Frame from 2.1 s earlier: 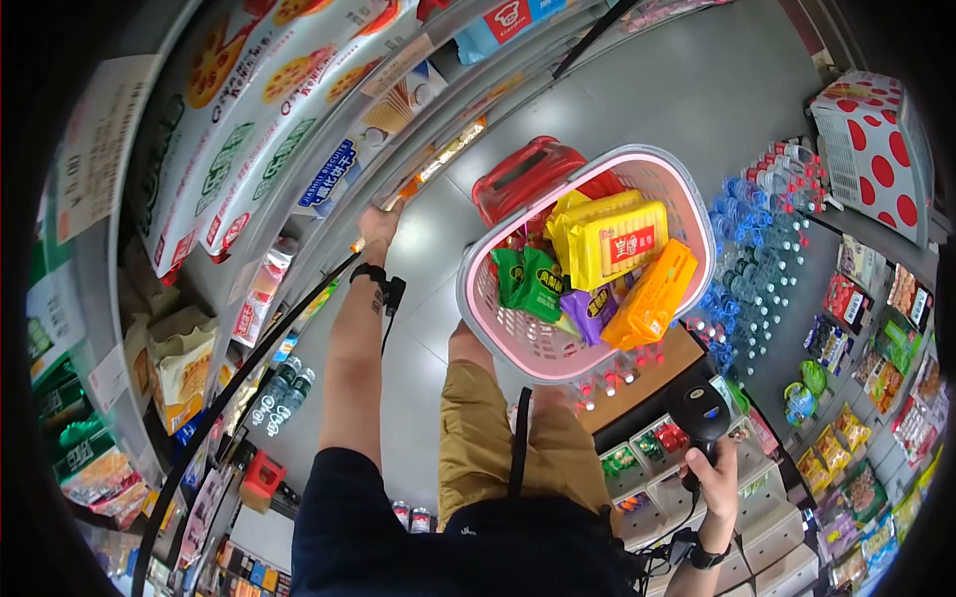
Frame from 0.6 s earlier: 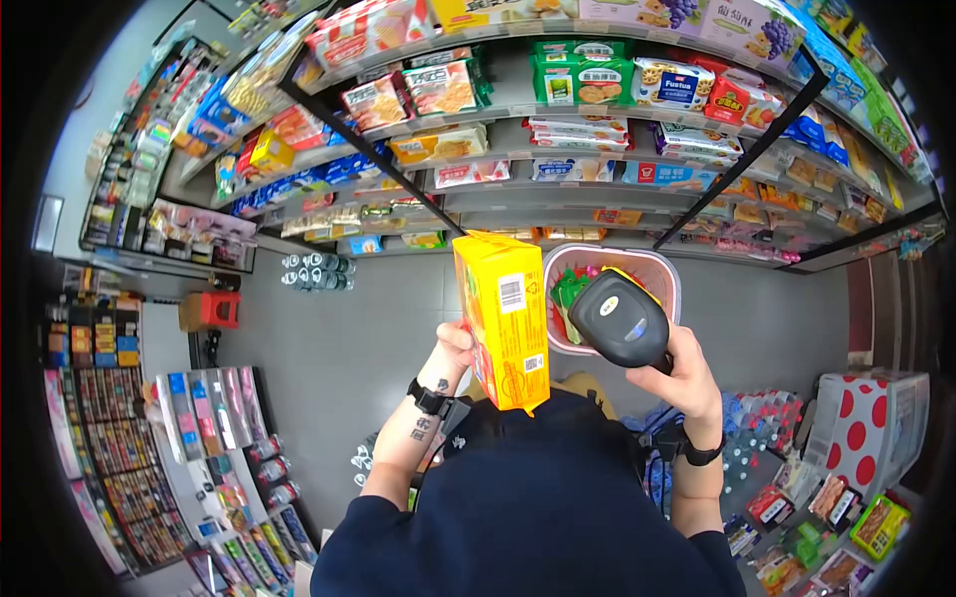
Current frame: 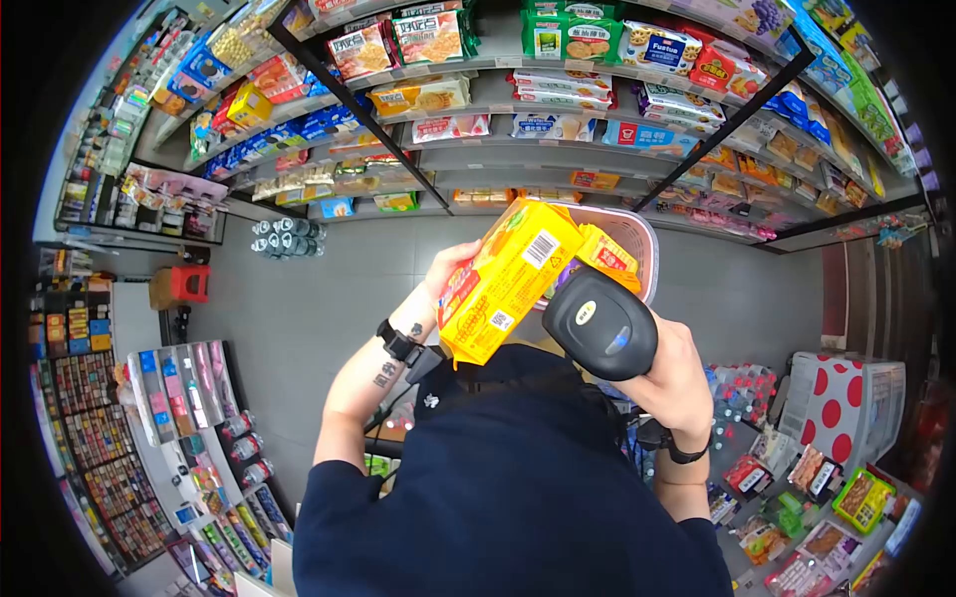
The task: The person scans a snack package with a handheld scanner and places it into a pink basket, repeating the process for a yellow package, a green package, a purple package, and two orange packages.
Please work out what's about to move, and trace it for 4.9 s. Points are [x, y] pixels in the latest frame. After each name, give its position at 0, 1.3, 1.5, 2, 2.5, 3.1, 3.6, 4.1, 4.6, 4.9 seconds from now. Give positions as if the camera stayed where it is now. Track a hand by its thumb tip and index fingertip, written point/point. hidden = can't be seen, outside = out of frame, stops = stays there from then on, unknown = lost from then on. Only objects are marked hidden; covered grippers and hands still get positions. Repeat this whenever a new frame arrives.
yellow-orange sachima snack package: [505, 279] [483, 275] [487, 270] [486, 259] [491, 259] [488, 251] [491, 246] [536, 241] [572, 253] [568, 252]
black handheld barcode scanner: [600, 325] [563, 293] [560, 285] [563, 264] [568, 257] [564, 244] [571, 237] [646, 204] [685, 218] [682, 216]
left hand: [474, 237]/[524, 245] [450, 237]/[488, 250] [455, 234]/[490, 246] [456, 224]/[491, 234] [460, 223]/[494, 237] [458, 212]/[493, 226] [462, 210]/[493, 221] [510, 199]/[543, 218] [545, 205]/[572, 226] [540, 207]/[570, 227]
right hand: [605, 371]/[607, 313] [559, 341]/[559, 308] [557, 331]/[559, 300] [557, 312]/[563, 287] [561, 302]/[569, 281] [558, 290]/[564, 271] [562, 282]/[566, 266] [616, 235]/[627, 198] [649, 240]/[669, 197] [646, 239]/[663, 198]

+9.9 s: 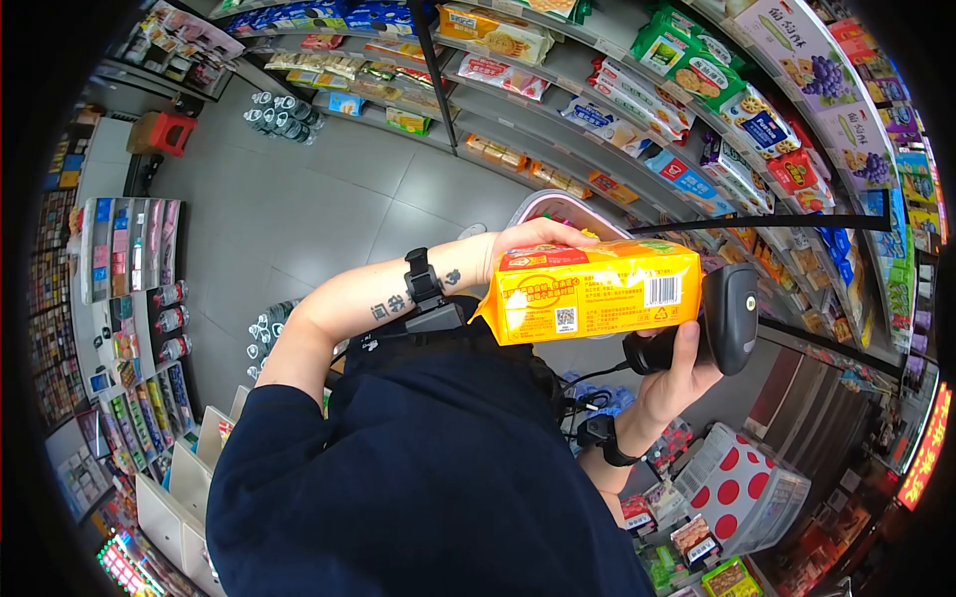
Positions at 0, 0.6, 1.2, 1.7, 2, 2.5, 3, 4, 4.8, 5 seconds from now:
yellow-orange sachima snack package: [593, 291] [591, 291] [587, 292] [584, 295] [580, 287] [577, 282] [603, 252] [674, 291] [650, 301] [647, 304]
black handheld barcode scanner: [727, 319] [725, 317] [722, 320] [721, 318] [712, 308] [712, 307] [702, 288] [715, 309] [723, 304] [723, 305]
left hand: [583, 237]/[607, 268] [584, 236]/[604, 268] [581, 238]/[601, 269] [582, 238]/[600, 268] [576, 234]/[590, 261] [533, 282]/[580, 240] [550, 287]/[591, 199] [612, 319]/[607, 207] [599, 307]/[564, 285] [596, 305]/[561, 291]
right hand: [689, 325]/[719, 292] [686, 325]/[716, 293] [682, 328]/[714, 295] [684, 327]/[718, 298] [678, 321]/[706, 291] [676, 326]/[691, 283] [642, 314]/[680, 266] [651, 328]/[677, 290] [669, 330]/[691, 280] [672, 337]/[693, 281]

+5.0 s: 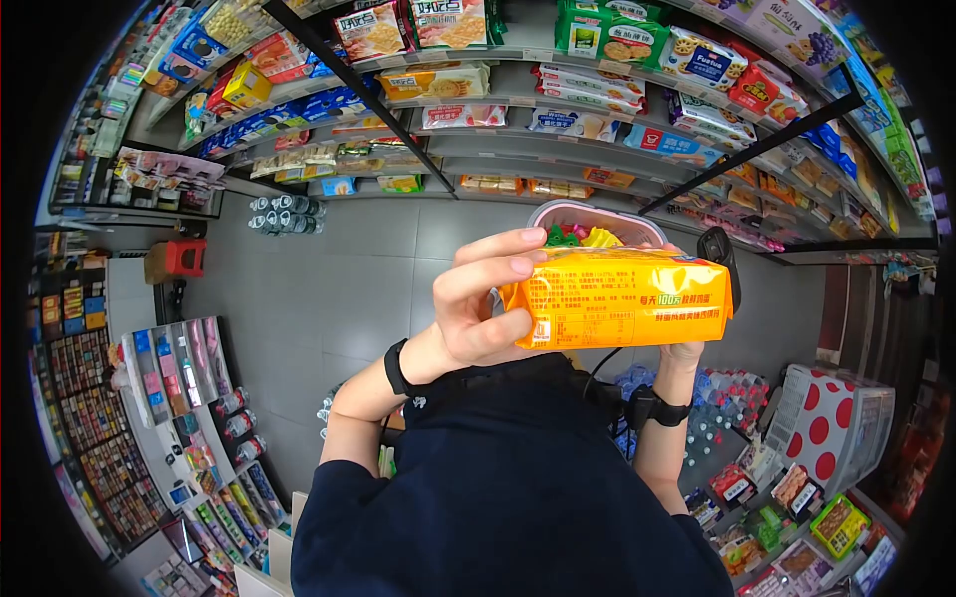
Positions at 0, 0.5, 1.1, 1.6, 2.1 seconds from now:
yellow-orange sachima snack package: [618, 298] [580, 261] [540, 261] [547, 256] [553, 252]
black handheld barcode scanner: [719, 263] [705, 279] [630, 301] [638, 304] [649, 291]
left hand: [575, 315]/[529, 317] [547, 280]/[528, 220] [490, 233]/[519, 242] unknown
right hand: [677, 313]/[683, 250] [659, 317]/[682, 264] [613, 345]/[624, 312] [621, 343]/[635, 317] [632, 323]/[647, 303]

